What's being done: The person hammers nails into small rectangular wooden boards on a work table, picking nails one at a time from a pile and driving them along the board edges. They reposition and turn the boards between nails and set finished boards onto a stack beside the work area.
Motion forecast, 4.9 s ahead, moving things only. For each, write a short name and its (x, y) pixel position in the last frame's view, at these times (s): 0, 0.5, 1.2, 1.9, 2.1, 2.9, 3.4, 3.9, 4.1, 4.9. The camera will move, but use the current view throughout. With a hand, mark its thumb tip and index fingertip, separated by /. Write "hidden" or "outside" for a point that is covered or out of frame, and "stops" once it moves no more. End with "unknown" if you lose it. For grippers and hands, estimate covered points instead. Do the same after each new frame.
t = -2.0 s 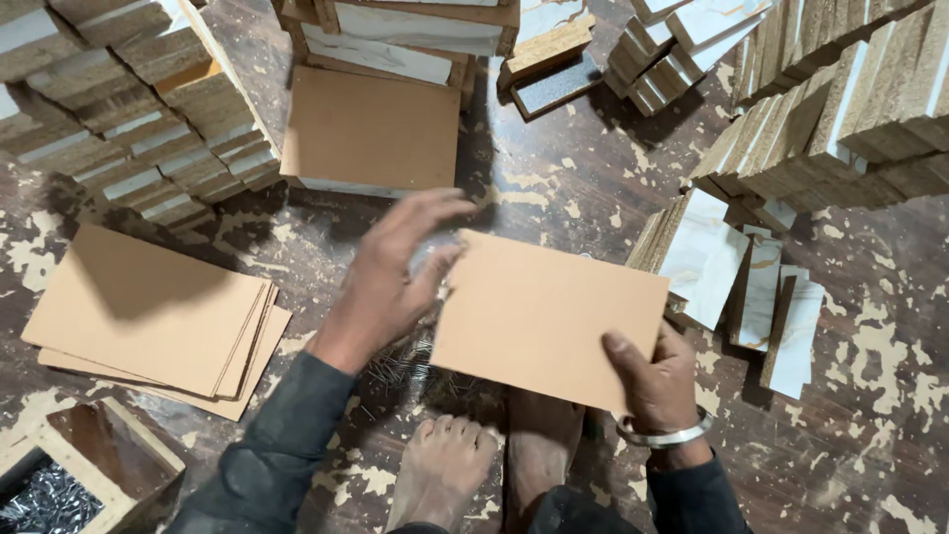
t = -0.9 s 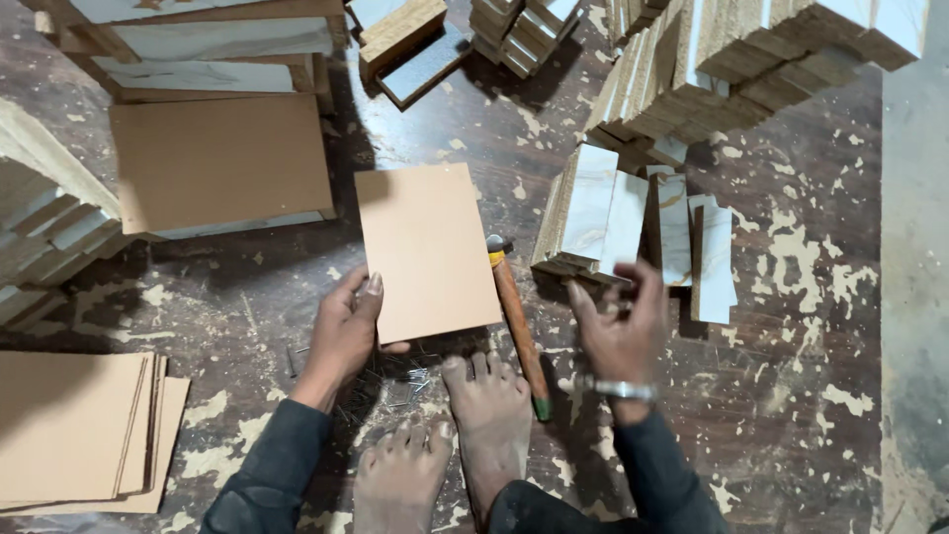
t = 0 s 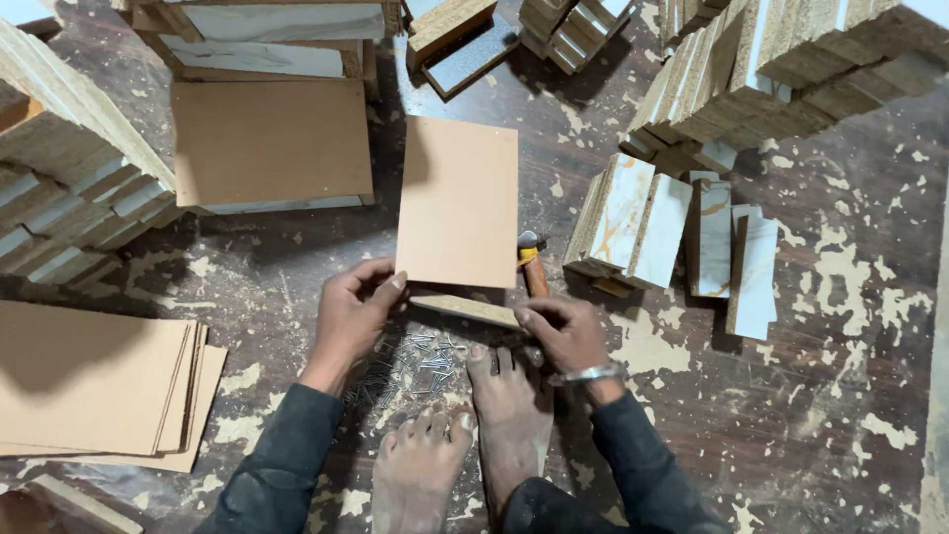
wooden-handled hammer: (535, 279) (535, 279) (535, 279) (535, 279) (535, 279) (535, 279) (535, 279) (535, 279) (535, 279) (559, 342)
left hand: (403, 277)/(406, 264) (391, 284)/(391, 269) (401, 304)/(397, 281) (365, 307)/(384, 298) (371, 308)/(383, 302) (379, 310)/(387, 306) (376, 311)/(387, 302) (418, 359)/(408, 331) (401, 357)/(410, 340) (363, 362)/(389, 337)
right hand: (524, 313)/(522, 305) (508, 304)/(514, 289) (501, 306)/(513, 282) (510, 301)/(518, 298) (509, 303)/(517, 302) (512, 300)/(520, 298) (513, 297)/(518, 294) (550, 328)/(574, 299) (544, 350)/(574, 316) (560, 374)/(558, 381)

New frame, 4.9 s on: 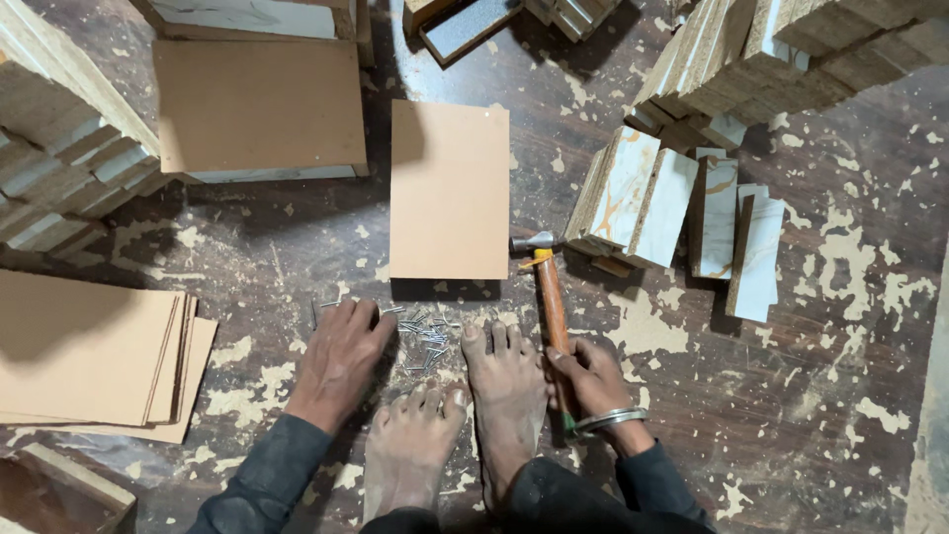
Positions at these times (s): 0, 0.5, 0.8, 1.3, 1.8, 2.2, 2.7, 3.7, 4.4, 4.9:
wooden-handled hammer: (555, 319) (563, 312) (568, 330) (556, 346) (566, 335) (570, 341) (568, 420) (571, 345) (559, 335) (587, 354)
left hand: (357, 338)/(384, 313) (468, 300)/(466, 294) (477, 286)/(488, 269) (474, 284)/(487, 268) (481, 281)/(488, 271) (469, 289)/(459, 258) (381, 290)/(397, 260) (376, 284)/(395, 262) stops
right hand: (556, 354)/(554, 361) (559, 375)/(566, 358) (568, 392)/(573, 368) (566, 401)/(576, 374) (571, 391)/(574, 378) (578, 365)/(595, 341) (504, 283)/(520, 272) (563, 378)/(595, 350) (579, 394)/(558, 401) (590, 408)/(567, 401)

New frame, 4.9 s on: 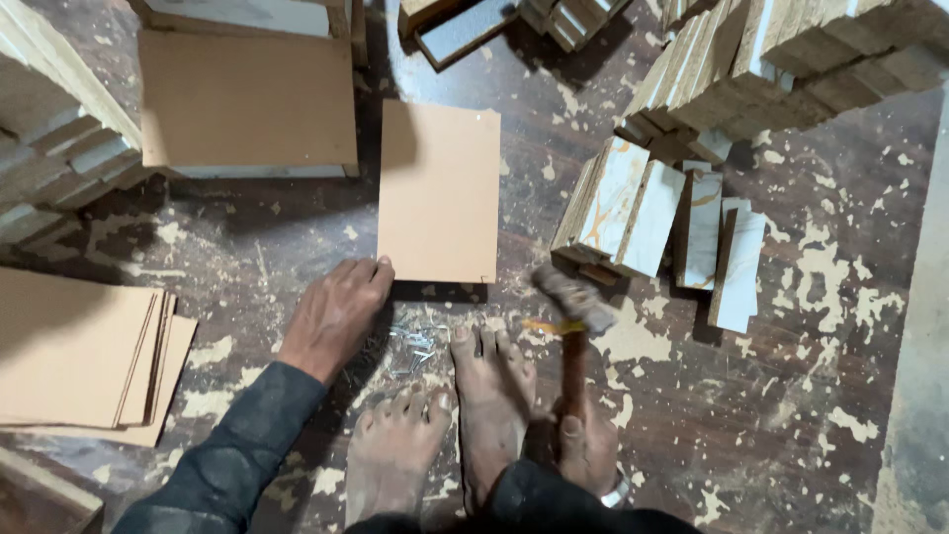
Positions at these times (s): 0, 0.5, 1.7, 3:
wooden-handled hammer: (572, 360) (525, 344) (538, 345) (533, 337)
left hand: (360, 281)/(380, 263) (363, 282)/(382, 261) (349, 341)/(366, 319) (380, 342)/(381, 318)
right hand: (574, 414)/(552, 407) (537, 387)/(537, 388) (559, 404)/(554, 396) (552, 400)/(547, 392)

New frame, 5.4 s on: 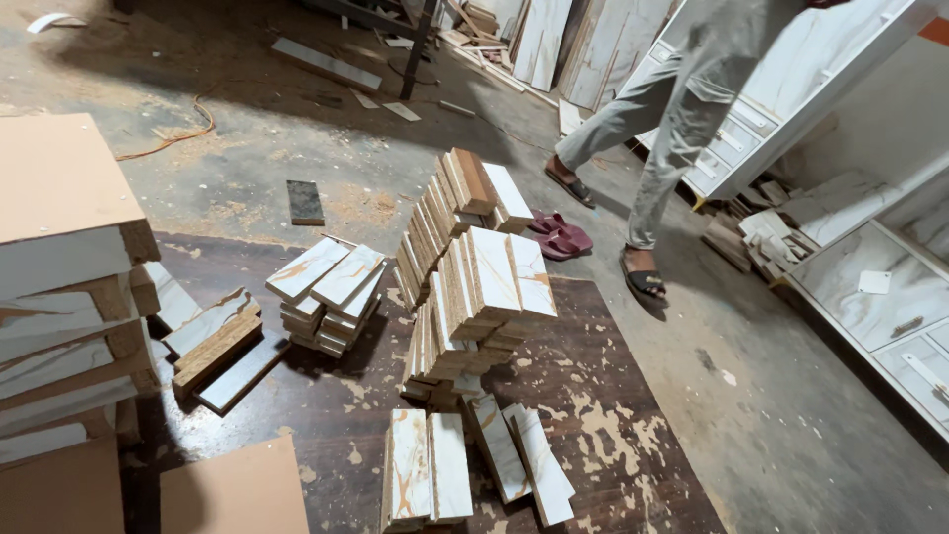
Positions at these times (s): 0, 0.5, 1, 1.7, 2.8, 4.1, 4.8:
tan rectangular board: (234, 492) (234, 492) (234, 492) (234, 492) outside (252, 532) (253, 510)

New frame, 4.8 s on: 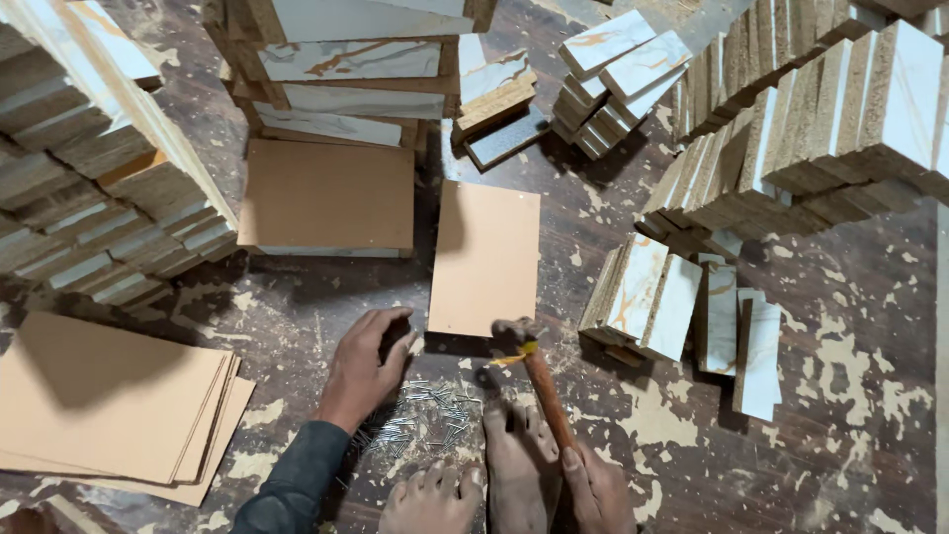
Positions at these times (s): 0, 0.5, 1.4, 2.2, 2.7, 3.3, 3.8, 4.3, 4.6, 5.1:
tan rectangular board: (485, 260) (480, 266) (485, 305) (496, 291) (485, 295) stops
wooden-handled hammer: (546, 393) (574, 417) (580, 491) stops
long marble-patterned wood strip: (759, 359) (759, 359) (759, 359) (712, 449) (483, 360) (485, 351) (496, 354) (479, 348) stops
left hand: (411, 339)/(408, 305) (442, 319)/(439, 307) (428, 383)/(421, 323) (427, 322)/(418, 284) (417, 333)/(410, 296) (416, 336)/(417, 296) (415, 343)/(412, 308) (415, 338)/(410, 305) (417, 346)/(414, 314) (430, 343)/(409, 319)
right hand: (567, 449)/(560, 454) (573, 459)/(590, 450) (509, 364)/(495, 361) (763, 485)/(748, 471) (541, 384)/(539, 375) (539, 360)/(544, 359) (538, 360)/(563, 348) (537, 363)/(553, 345) stops

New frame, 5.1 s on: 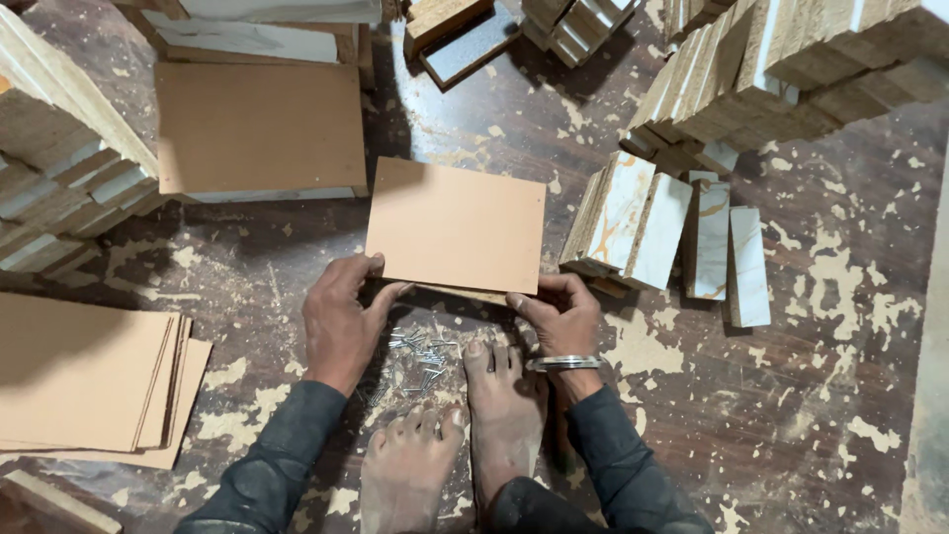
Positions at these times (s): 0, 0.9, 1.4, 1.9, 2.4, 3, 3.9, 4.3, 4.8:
tan rectangular board: (455, 225) (460, 225) (469, 235) (473, 238) (466, 231) (468, 230) (447, 245) stops
left hand: (403, 288)/(377, 264) (408, 285)/(372, 252) (406, 289)/(386, 253) (404, 292)/(390, 251) (400, 292)/(390, 253) (401, 290)/(392, 252) (372, 325)/(386, 286) (367, 307)/(385, 269) (358, 328)/(384, 277)
right hand: (517, 294)/(535, 284) (544, 286)/(562, 264) (543, 307)/(560, 283) (530, 323)/(546, 289) (540, 309)/(547, 294) (548, 307)/(547, 291) (517, 316)/(522, 298) (516, 311)/(517, 293) (520, 307)/(520, 301)

